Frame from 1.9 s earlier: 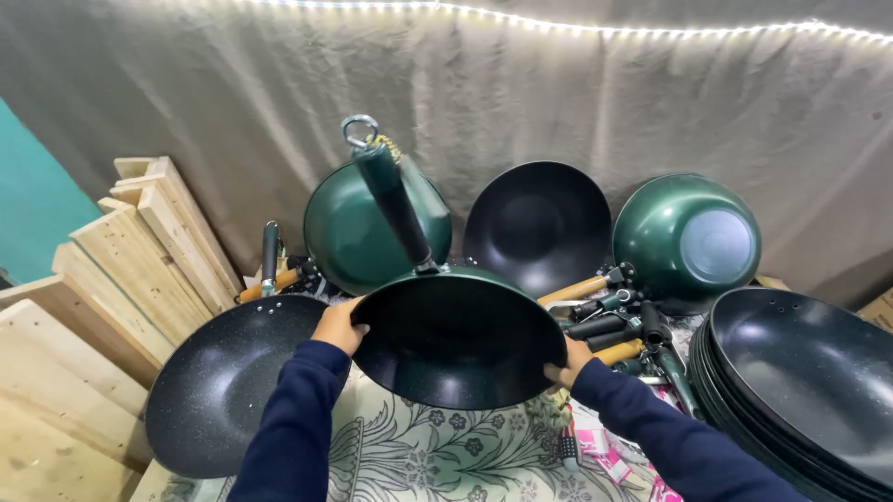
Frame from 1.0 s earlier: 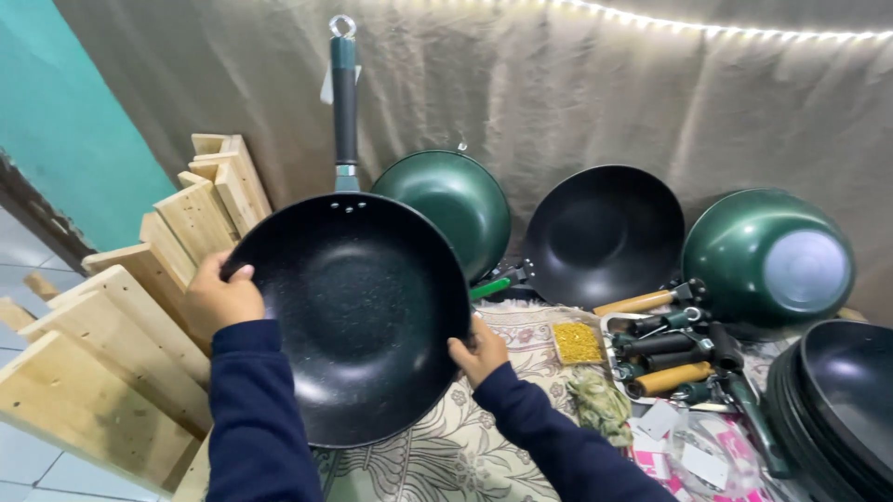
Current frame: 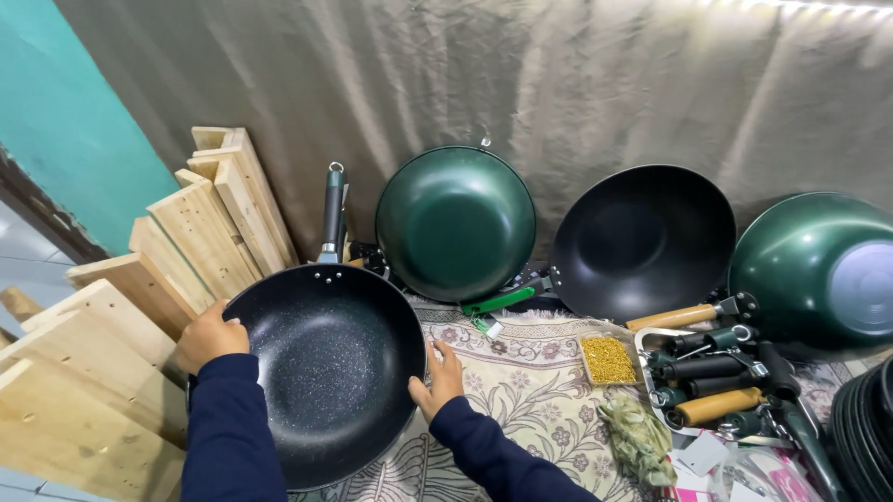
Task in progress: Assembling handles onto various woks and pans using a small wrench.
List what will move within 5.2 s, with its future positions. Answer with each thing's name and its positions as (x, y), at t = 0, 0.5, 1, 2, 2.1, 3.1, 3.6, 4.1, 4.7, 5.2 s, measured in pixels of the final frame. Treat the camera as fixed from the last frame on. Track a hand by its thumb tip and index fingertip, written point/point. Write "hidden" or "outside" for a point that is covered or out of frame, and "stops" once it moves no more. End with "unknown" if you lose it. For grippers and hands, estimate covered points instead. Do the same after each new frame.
black speckled wok with attached handle: (314, 374) (314, 378) (319, 364) (295, 357) stops
green wok with black speckled interior: outside outside outside outside outside outside (740, 487) (575, 473) (578, 478) (581, 480)
left hand: (225, 326)/(225, 302) (255, 336)/(246, 325) (472, 326)/(460, 303) outside outside (888, 424)/(865, 413) (521, 365)/(510, 352) (460, 398)/(463, 373) (472, 365)/(476, 363) (597, 400)/(599, 381)
right hand: (413, 379)/(424, 340) (406, 388)/(428, 341) (551, 493)/(530, 453) outside outside outside (779, 383)/(784, 359) (639, 421)/(644, 400) (639, 398)/(640, 392) (747, 368)/(739, 361)

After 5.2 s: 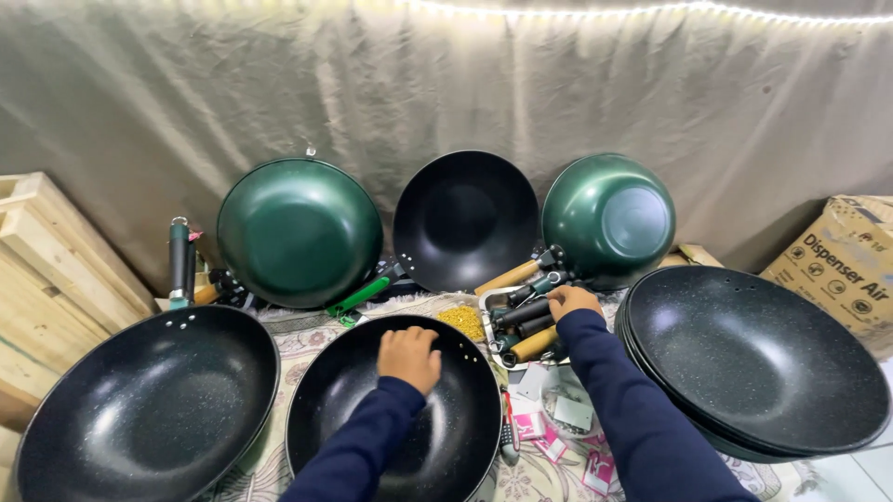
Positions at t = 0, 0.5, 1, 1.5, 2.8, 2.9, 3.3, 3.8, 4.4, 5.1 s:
green wok with black speckled interior: (395, 416) (387, 395) (387, 395) (387, 395) (387, 395) (387, 395) (387, 395) (387, 395) (387, 395) (384, 402)
black and green handle with metal ring: hidden hidden hidden hidden hidden (531, 310) (525, 310) (482, 320) (479, 321) (468, 301)
left hand: (436, 354)/(435, 338) (506, 335)/(501, 318) (506, 340)/(509, 309) (498, 329)/(486, 309) (526, 342)/(523, 311) (527, 345)/(524, 314) (517, 346)/(512, 318) (474, 339)/(477, 338) (488, 370)/(469, 385) (474, 406)/(480, 380)
right hand: (553, 301)/(549, 297) (571, 293)/(566, 285) (556, 312)/(548, 303) (544, 317)/(527, 300) (553, 298)/(558, 293) (547, 313)/(555, 296) (551, 290)/(553, 285) (474, 314)/(476, 293) (478, 331)/(475, 323) (465, 309)/(464, 304)

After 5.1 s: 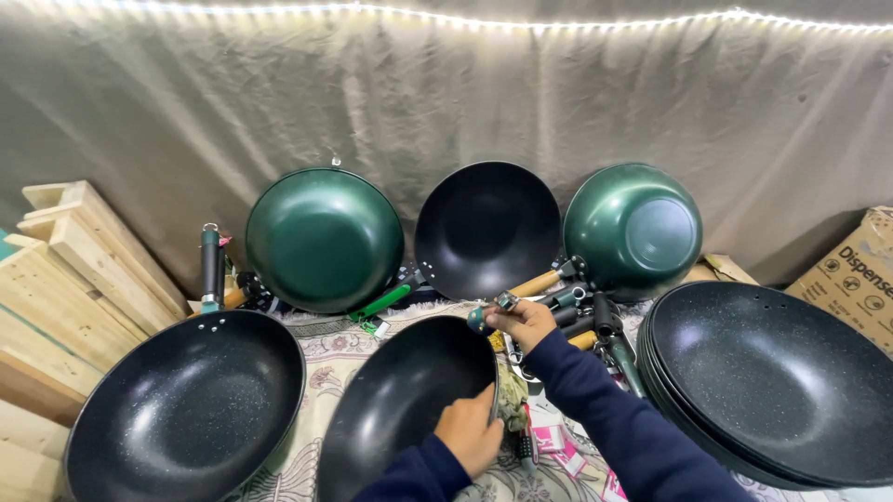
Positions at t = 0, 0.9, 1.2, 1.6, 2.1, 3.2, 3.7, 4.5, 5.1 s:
green wok with black speckled interior: (407, 411) (423, 420) (423, 406) (413, 406) (415, 416) stops
black and green handle with metal ring: (491, 312) (410, 311) (427, 308) (412, 358) (398, 386) stops
left hand: (496, 419)/(502, 392) (404, 410)/(402, 422) (386, 404)/(385, 417) (375, 398)/(371, 425) (379, 401)/(379, 422) (382, 401)/(386, 422) (395, 412)/(382, 427) (399, 419)/(385, 428) (395, 418)/(378, 425)
right hand: (488, 320)/(486, 314) (422, 310)/(406, 306) (425, 313)/(423, 307) (406, 365)/(401, 360) (401, 362)/(391, 371) (388, 383)/(387, 380) (391, 385)/(391, 383) (392, 387)/(390, 382) (406, 399)/(388, 361)

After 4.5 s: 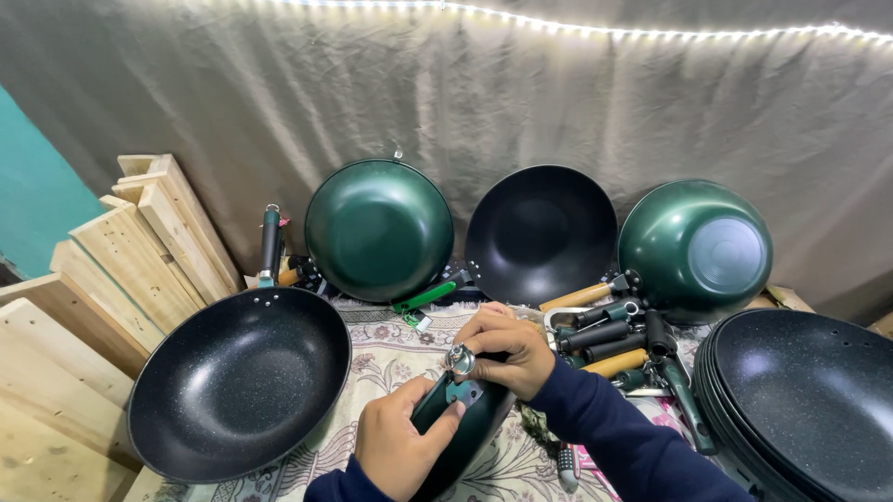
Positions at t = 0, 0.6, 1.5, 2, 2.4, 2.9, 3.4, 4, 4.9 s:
green wok with black speckled interior: (467, 418) (468, 414) (471, 413) (470, 414) (470, 415) (468, 413) (466, 415) (466, 382) (456, 373)
black and green handle with metal ring: (460, 374) (456, 371) (458, 374) (457, 375) (459, 378) (456, 380) (454, 384) (446, 374) (434, 359)
left hand: (456, 407)/(440, 414) (452, 405)/(433, 411) (454, 408)/(437, 412) (454, 409)/(437, 414) (458, 412)/(441, 417) (456, 412)/(435, 418) (455, 408)/(447, 412) (449, 393)/(431, 407) (439, 381)/(431, 383)
right hand: (457, 371)/(454, 366) (471, 385)/(453, 345) (478, 389)/(455, 345) (474, 385)/(454, 350) (479, 390)/(459, 355) (473, 392)/(459, 358) (469, 401)/(455, 364) (539, 334)/(541, 305) (634, 456)/(624, 415)

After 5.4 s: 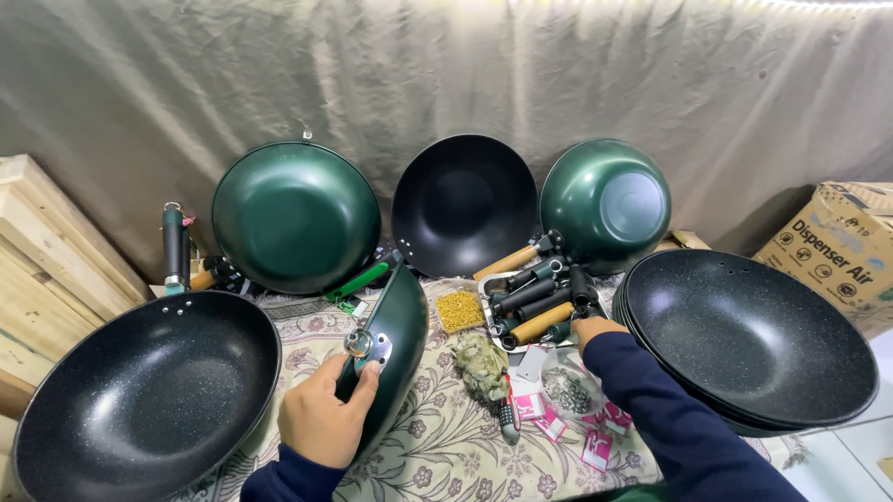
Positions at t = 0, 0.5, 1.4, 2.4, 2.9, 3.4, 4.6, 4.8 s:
green wok with black speckled interior: (388, 356) (386, 356) (388, 355) (384, 365) (364, 389) (364, 393) (365, 382) (380, 372)
black and green handle with metal ring: (364, 344) (361, 346) (365, 347) (385, 361) (397, 373) (397, 372) (397, 369) (385, 359)
left hand: (371, 366)/(362, 386) (369, 368)/(360, 388) (372, 368)/(361, 389) (389, 379)/(372, 397) (398, 388)/(376, 402) (398, 387)/(373, 404) (398, 383)/(377, 410) (386, 370)/(387, 386)
right hand: (586, 339)/(576, 335) (568, 389)/(558, 384) (567, 393)/(562, 389) (416, 290)/(417, 279) (394, 360)/(383, 368) (400, 365)/(392, 377) (407, 355)/(354, 355) (405, 312)/(376, 293)

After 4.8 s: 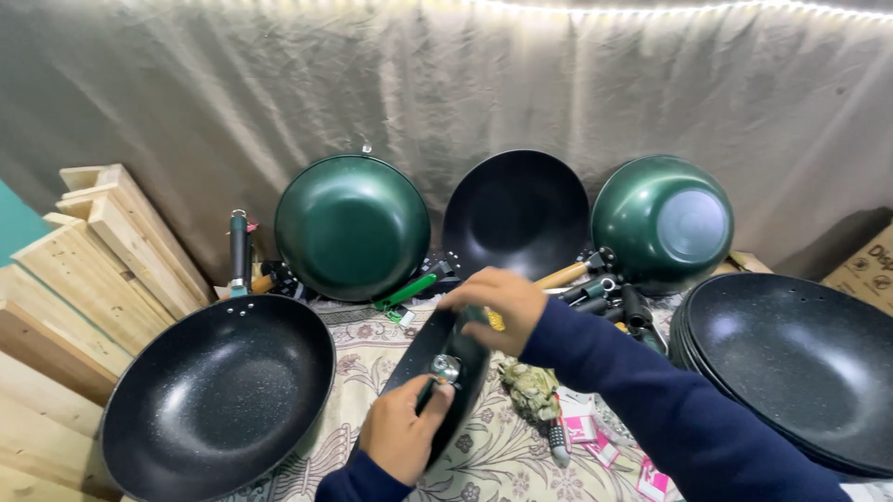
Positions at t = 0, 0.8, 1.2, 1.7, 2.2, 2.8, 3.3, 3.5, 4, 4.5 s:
green wok with black speckled interior: (440, 383) (406, 362) (404, 363) (410, 363) (420, 361) (415, 354) (421, 360) stops
black and green handle with metal ring: (445, 371) (381, 346) (378, 347) (385, 348) (397, 353) (398, 355) (409, 363) (406, 362) stops
small metal nut: hidden hidden hidden hidden (477, 358) (420, 361) stops
left hand: (448, 382)/(445, 398) (394, 362)/(382, 357) (389, 360)/(383, 358) (397, 362)/(400, 361) (407, 370)/(410, 367) (409, 369)/(408, 354) (420, 376)/(423, 382) (419, 375)/(421, 390) (414, 373)/(416, 358) (415, 374)/(417, 384)
right hand: (468, 325)/(442, 305) (620, 402)/(605, 395) (605, 413)/(607, 406) (609, 398)/(607, 389) (476, 360)/(478, 357) (424, 361)/(422, 357) (437, 366)/(428, 363) (432, 371)/(436, 360) stops

